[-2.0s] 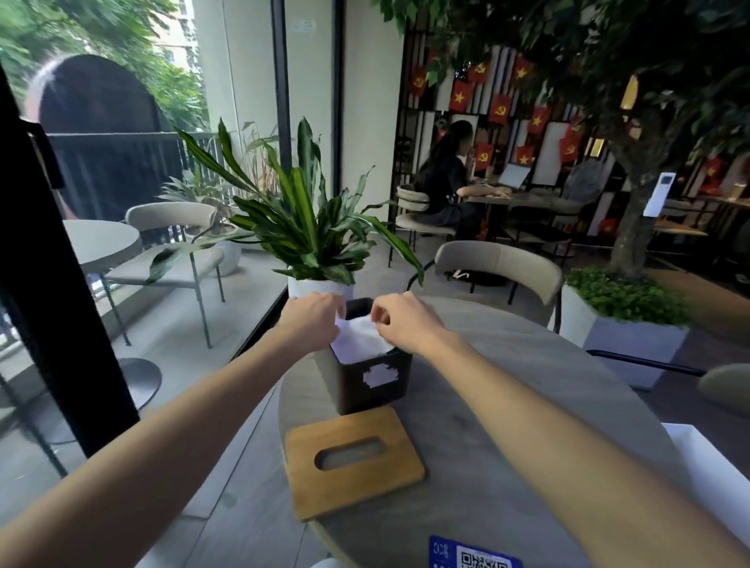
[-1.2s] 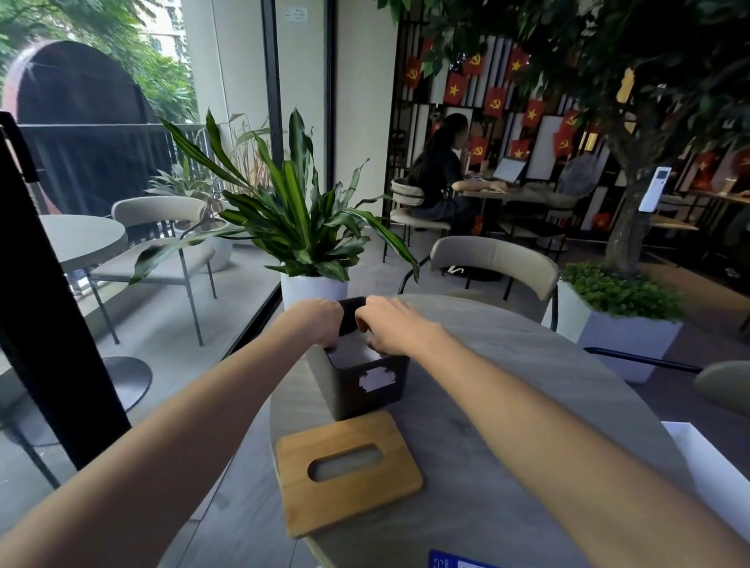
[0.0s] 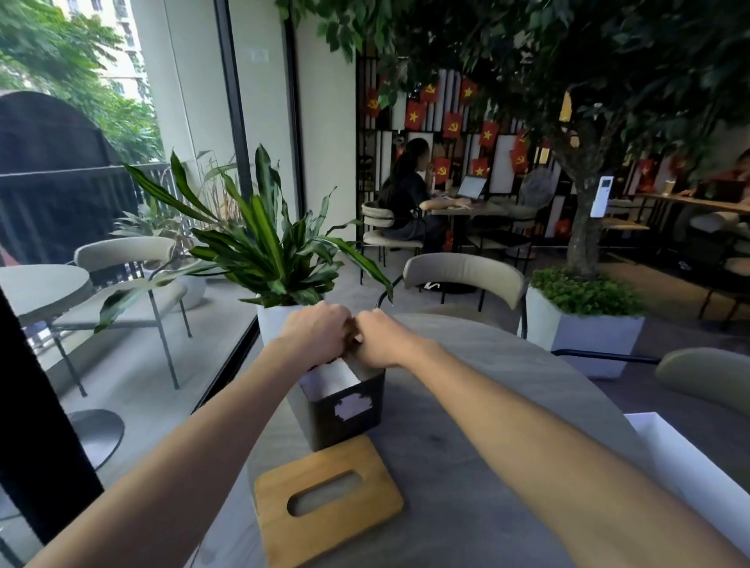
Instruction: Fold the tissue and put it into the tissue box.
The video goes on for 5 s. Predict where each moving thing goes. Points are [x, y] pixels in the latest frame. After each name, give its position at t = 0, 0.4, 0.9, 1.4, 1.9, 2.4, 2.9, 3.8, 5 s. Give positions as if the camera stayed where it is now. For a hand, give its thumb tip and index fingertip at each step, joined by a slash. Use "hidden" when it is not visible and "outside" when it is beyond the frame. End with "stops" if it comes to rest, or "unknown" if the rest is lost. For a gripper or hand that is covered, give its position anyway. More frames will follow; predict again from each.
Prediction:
white folded tissue: hidden hidden hidden hidden [668, 548] [675, 553] [721, 470] [545, 387] [496, 365]
left hand: [344, 330]/[345, 328] [488, 328]/[491, 323] [698, 405]/[690, 416] [685, 483]/[647, 477] [655, 500]/[593, 491] [644, 503]/[612, 490] [709, 442]/[708, 422] [531, 361]/[520, 341] [487, 352]/[483, 353]
right hand: [357, 345]/[360, 350] [502, 342]/[494, 350] [726, 424]/[709, 431] [697, 495]/[687, 501] [661, 518]/[670, 525] [654, 515]/[658, 525] [710, 432]/[685, 450] [559, 378]/[554, 378] [506, 364]/[502, 372]

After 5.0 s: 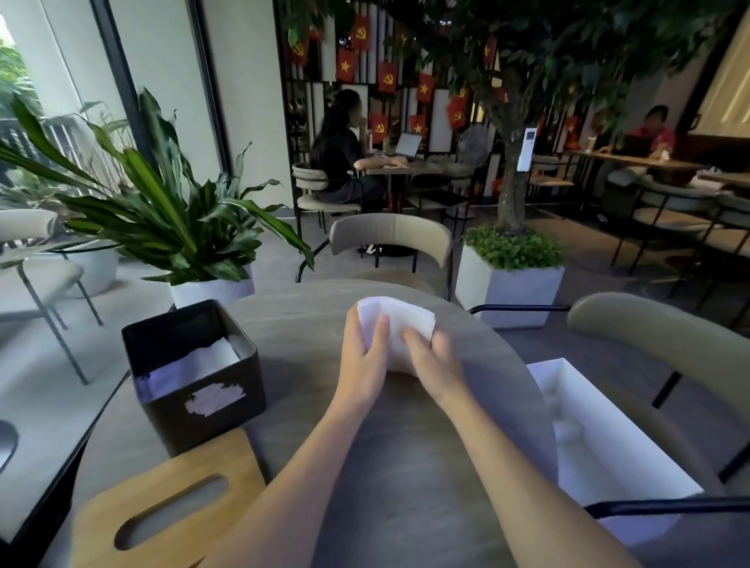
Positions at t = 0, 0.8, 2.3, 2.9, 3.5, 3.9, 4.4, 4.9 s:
white folded tissue: [396, 330] [392, 341] [378, 354] [371, 353] [152, 294] [96, 356] [121, 371] [136, 375]
left hand: [383, 317]/[381, 319] [377, 335]/[378, 343] [360, 317]/[352, 350] [352, 311]/[345, 346] [193, 241]/[167, 286] [133, 313]/[113, 332] [143, 333]/[140, 334] [164, 349]/[163, 332]
right hand: [408, 328]/[404, 337] [412, 324]/[407, 342] [412, 317]/[421, 349] [414, 315]/[426, 348] [286, 242]/[290, 269] [204, 296]/[215, 308] [196, 317]/[213, 324] [217, 336]/[215, 324]

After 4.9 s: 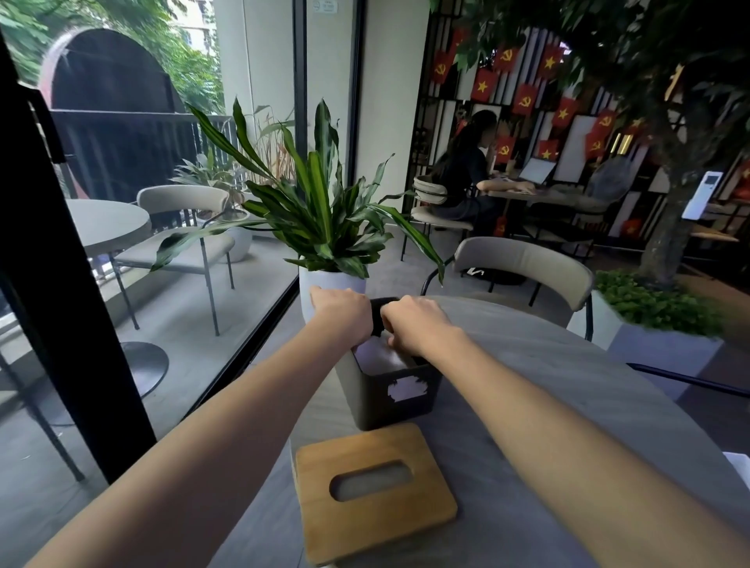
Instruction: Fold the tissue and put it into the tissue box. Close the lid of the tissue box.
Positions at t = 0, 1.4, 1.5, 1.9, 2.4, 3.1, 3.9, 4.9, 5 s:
white folded tissue: [382, 356] [391, 355] [390, 357] [408, 401] [408, 401] [408, 401] hidden hidden hidden
slotted wooden tissue box lid: [374, 487] [374, 487] [374, 487] [374, 487] [374, 487] [375, 487] [400, 369] [411, 311] [408, 310]
left hand: [354, 333]/[352, 317] [388, 356]/[369, 348] [392, 345]/[367, 338] [401, 355]/[381, 362] [396, 401]/[387, 396] [404, 534]/[383, 424] [388, 400]/[407, 338] [399, 330]/[398, 307] [394, 327]/[393, 303]
right hand: [394, 332]/[392, 321] [407, 352]/[393, 345] [409, 344]/[387, 339] [396, 358]/[394, 345] [399, 359]/[392, 362] [393, 456]/[384, 422] [421, 360]/[434, 353] [415, 306]/[447, 307] [412, 305]/[443, 304]

